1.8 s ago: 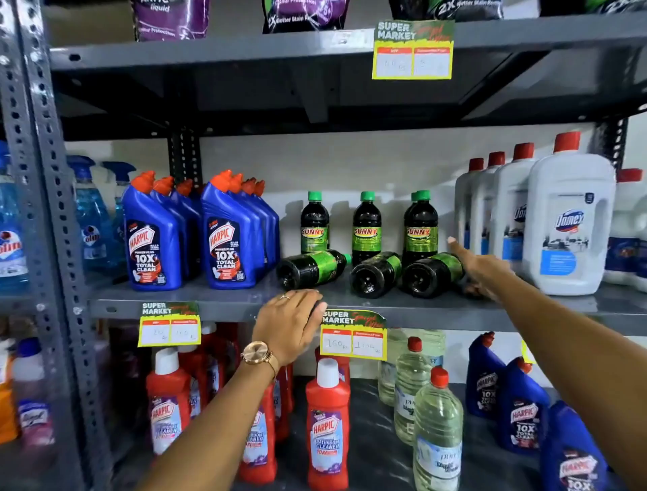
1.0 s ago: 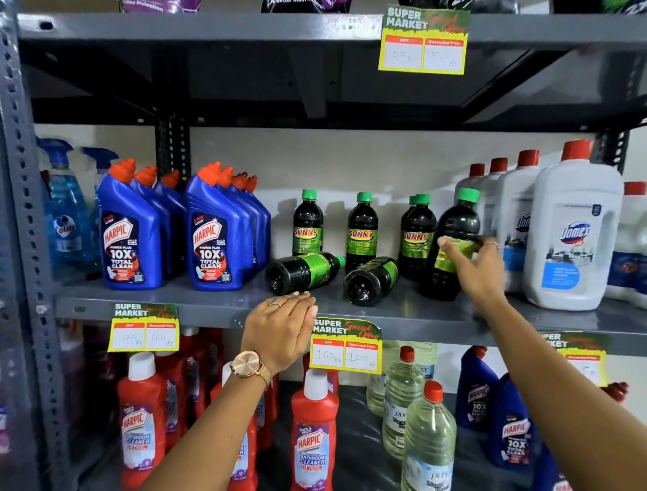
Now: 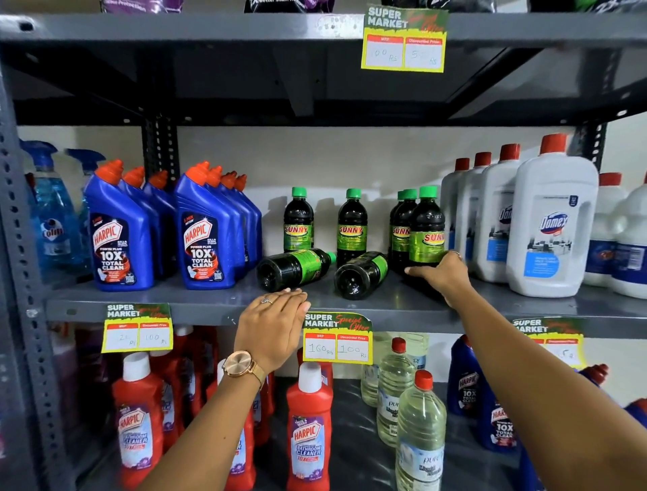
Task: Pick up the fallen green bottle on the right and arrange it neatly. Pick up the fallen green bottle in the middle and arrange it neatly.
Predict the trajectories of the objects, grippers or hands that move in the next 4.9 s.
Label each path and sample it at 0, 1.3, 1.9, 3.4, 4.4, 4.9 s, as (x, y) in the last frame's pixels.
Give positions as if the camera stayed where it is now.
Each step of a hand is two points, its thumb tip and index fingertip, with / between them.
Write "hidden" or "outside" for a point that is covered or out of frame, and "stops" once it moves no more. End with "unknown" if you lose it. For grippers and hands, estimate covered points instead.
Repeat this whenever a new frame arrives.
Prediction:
dark Sunny bottle with green cap: (361, 274) (361, 274) (368, 262) (358, 238) stops
left hand: (303, 303)/(302, 297) (304, 305)/(302, 298) (303, 303)/(302, 298) (300, 297)/(300, 297) (270, 306)/(274, 298) (271, 300)/(275, 299)
right hand: (408, 270)/(433, 262) (400, 235)/(414, 256) (362, 245)/(376, 269) (339, 275)/(365, 263) (280, 231)/(306, 265) (286, 239)/(308, 261)

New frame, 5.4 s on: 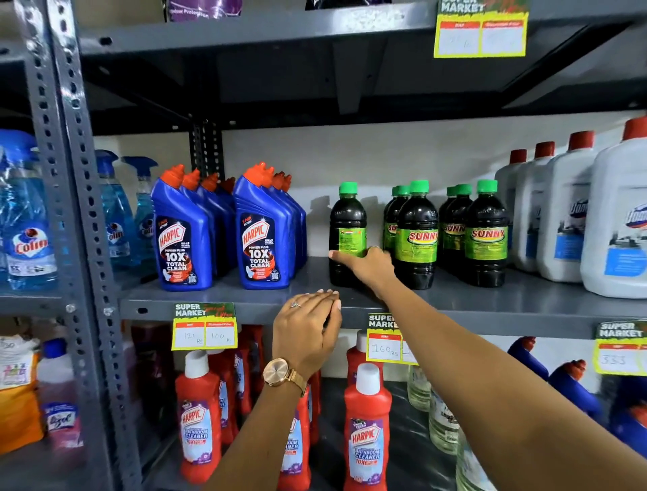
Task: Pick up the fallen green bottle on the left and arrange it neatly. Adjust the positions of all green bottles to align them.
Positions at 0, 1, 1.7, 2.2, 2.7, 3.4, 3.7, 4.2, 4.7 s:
left hand: (335, 302)/(336, 297) (334, 301)/(336, 299) (342, 298)/(339, 305) (369, 282)/(337, 263) (356, 281)/(336, 265) (358, 281)/(333, 262) (359, 282)/(335, 263) (365, 284)/(357, 265) (424, 294)/(431, 290)
right hand: (330, 253)/(353, 258) (329, 270)/(359, 254) (340, 287)/(364, 280) (401, 285)/(431, 266) (396, 284)/(428, 264) (398, 282)/(427, 264) (397, 283)/(427, 264) (462, 283)/(476, 280) (464, 277)/(477, 262)

